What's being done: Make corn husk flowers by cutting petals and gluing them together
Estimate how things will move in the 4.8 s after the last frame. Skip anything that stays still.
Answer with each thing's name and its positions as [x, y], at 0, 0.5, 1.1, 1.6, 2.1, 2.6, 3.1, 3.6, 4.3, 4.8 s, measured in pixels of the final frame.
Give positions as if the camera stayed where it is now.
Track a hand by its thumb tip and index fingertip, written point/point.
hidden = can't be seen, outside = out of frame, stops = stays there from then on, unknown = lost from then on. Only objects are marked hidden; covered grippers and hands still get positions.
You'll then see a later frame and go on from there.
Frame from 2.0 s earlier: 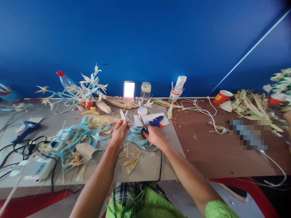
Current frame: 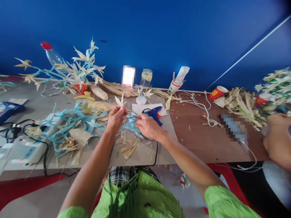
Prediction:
small corn husk flower: [121, 103] [122, 103] [121, 104] [131, 113] [131, 111] [127, 106] stops
black-handled scissors: [138, 118] [147, 110] stops
tan corn husk piece: [129, 150] [128, 146] [131, 128] [135, 115] [138, 107] [136, 109] stops
left hand: [124, 108]/[123, 109] [124, 108]/[124, 110] [126, 110]/[125, 110] [134, 115]/[132, 113] [133, 113]/[131, 112] [131, 111]/[130, 110] [131, 111]/[129, 109] [131, 111]/[129, 109] [133, 113]/[131, 112] [134, 113]/[132, 112]
right hand: [137, 125]/[134, 125] [130, 140]/[132, 138] [138, 126]/[135, 127] [140, 118]/[136, 118] [140, 111]/[140, 104] [135, 114]/[135, 115] [136, 114]/[134, 114] [133, 115]/[133, 115] [135, 112]/[136, 115] [134, 115]/[134, 116]

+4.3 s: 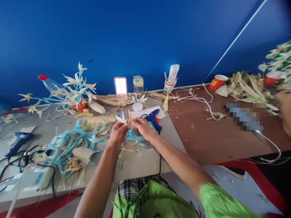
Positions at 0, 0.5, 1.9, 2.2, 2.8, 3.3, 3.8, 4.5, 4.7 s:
small corn husk flower: [122, 119] [123, 119] [121, 118] [125, 120] [111, 118] [118, 117] [126, 121] [129, 117] [126, 115]
tan corn husk piece: [130, 121] [131, 119] [127, 116] [130, 118] [136, 127] [138, 116] [132, 117] stops
left hand: [129, 124]/[127, 123] [130, 124]/[128, 123] [127, 122]/[124, 121] [131, 123]/[129, 121] [123, 123]/[121, 124] [125, 122]/[122, 121] [131, 124]/[129, 123] [129, 123]/[129, 122] [129, 122]/[129, 122]
right hand: [131, 122]/[133, 125] [130, 125]/[131, 125] [129, 123]/[130, 120] [131, 124]/[132, 125] [136, 119]/[137, 122] [141, 113]/[140, 112] [132, 121]/[134, 123] [135, 119]/[135, 121] [135, 120]/[135, 120]

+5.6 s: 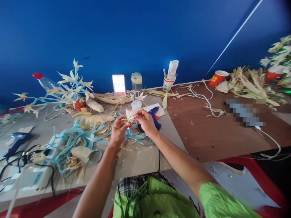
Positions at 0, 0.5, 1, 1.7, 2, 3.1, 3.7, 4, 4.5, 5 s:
small corn husk flower: [129, 116] [130, 118] [128, 115] [131, 117] [132, 117] [131, 124] [130, 123] [132, 123] [129, 123] [131, 124]
tan corn husk piece: [133, 114] [133, 114] [132, 115] [134, 114] [134, 114] [133, 120] stops
left hand: [130, 124]/[126, 117] [133, 125]/[133, 122] [132, 124]/[131, 122] [132, 124]/[131, 124] [128, 124]/[133, 123] [132, 128]/[132, 127] [130, 128]/[128, 120] [131, 128]/[131, 124] stops
right hand: [134, 115]/[136, 117] [134, 116]/[135, 117] [134, 116]/[135, 117] [137, 117]/[139, 117] [139, 115]/[141, 116] [140, 116]/[142, 117] [134, 118]/[137, 119] [133, 119]/[136, 120] [132, 120]/[134, 122] [135, 115]/[137, 119]

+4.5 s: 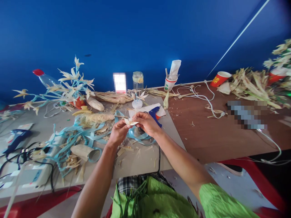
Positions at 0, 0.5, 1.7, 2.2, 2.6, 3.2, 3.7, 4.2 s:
small corn husk flower: [130, 122] [132, 124] [125, 120] [125, 119] [123, 119] [122, 118] [124, 119] [126, 119]
black-handled scissors: [140, 129] [140, 129] [140, 129] [140, 123] [151, 115] [144, 120] [146, 121] [148, 121]
tan corn husk piece: [132, 119] [132, 119] [129, 116] [129, 116] [127, 120] [126, 118] [129, 119] [130, 118]
left hand: [131, 127]/[129, 125] [131, 127]/[130, 124] [127, 125]/[125, 123] [126, 124]/[124, 123] [125, 125]/[124, 122] [123, 122]/[123, 121] [125, 123]/[124, 122] [126, 123]/[125, 122]
right hand: [133, 119]/[135, 121] [136, 115]/[138, 119] [143, 127]/[140, 117] [145, 121]/[137, 113] [151, 117]/[148, 108] [150, 127]/[143, 119] [151, 127]/[145, 120] [154, 127]/[147, 120]

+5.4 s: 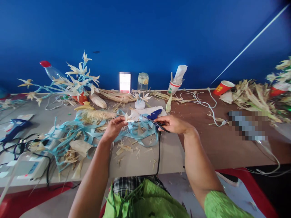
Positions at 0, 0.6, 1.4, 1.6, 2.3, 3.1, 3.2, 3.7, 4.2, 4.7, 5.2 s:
small corn husk flower: [128, 118] [122, 115] [124, 116] [121, 114] [121, 112] [122, 112] [122, 112] [125, 113] [124, 111] [111, 108] [115, 108]
black-handled scissors: [154, 122] [147, 122] [136, 128] [134, 135] stops
tan corn husk piece: [133, 117] [126, 118] [127, 118] [125, 115] [125, 111] [126, 111] [126, 111] [129, 113] [130, 111] [134, 112] [134, 118]
left hand: [128, 122]/[127, 123] [124, 120]/[124, 119] [126, 121]/[126, 120] [124, 120]/[124, 121] [122, 119]/[121, 121] [123, 120]/[122, 122] [123, 120]/[122, 122] [124, 120]/[124, 120] [123, 119]/[123, 118] [115, 114]/[114, 115] [117, 115]/[116, 115]
right hand: [158, 129]/[153, 122] [149, 130]/[145, 123] [137, 131]/[139, 131] [133, 134]/[136, 135] [154, 117]/[157, 116] [153, 113]/[157, 120] [153, 116]/[158, 119] [155, 116]/[159, 113] [133, 114]/[133, 116] [140, 117]/[136, 117] [135, 121]/[136, 122]

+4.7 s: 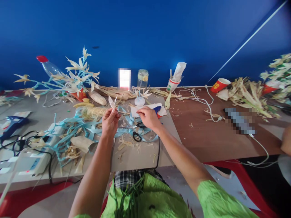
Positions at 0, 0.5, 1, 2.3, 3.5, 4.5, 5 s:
small corn husk flower: [112, 104] [116, 104] [127, 111] [129, 111] [129, 110] [129, 111] [117, 107]
tan corn husk piece: [135, 108] [134, 114] [134, 119] [137, 108] [135, 111] [133, 110] [153, 102]
left hand: [116, 110]/[115, 111] [118, 111]/[117, 111] [130, 118]/[129, 117] [131, 117]/[129, 116] [132, 117]/[128, 115] [132, 118]/[129, 117] [122, 115]/[119, 114]
right hand: [140, 113]/[136, 113] [135, 117]/[137, 118] [138, 111]/[141, 112] [136, 115]/[137, 116] [133, 116]/[136, 118] [133, 117]/[135, 121] [151, 105]/[152, 110]

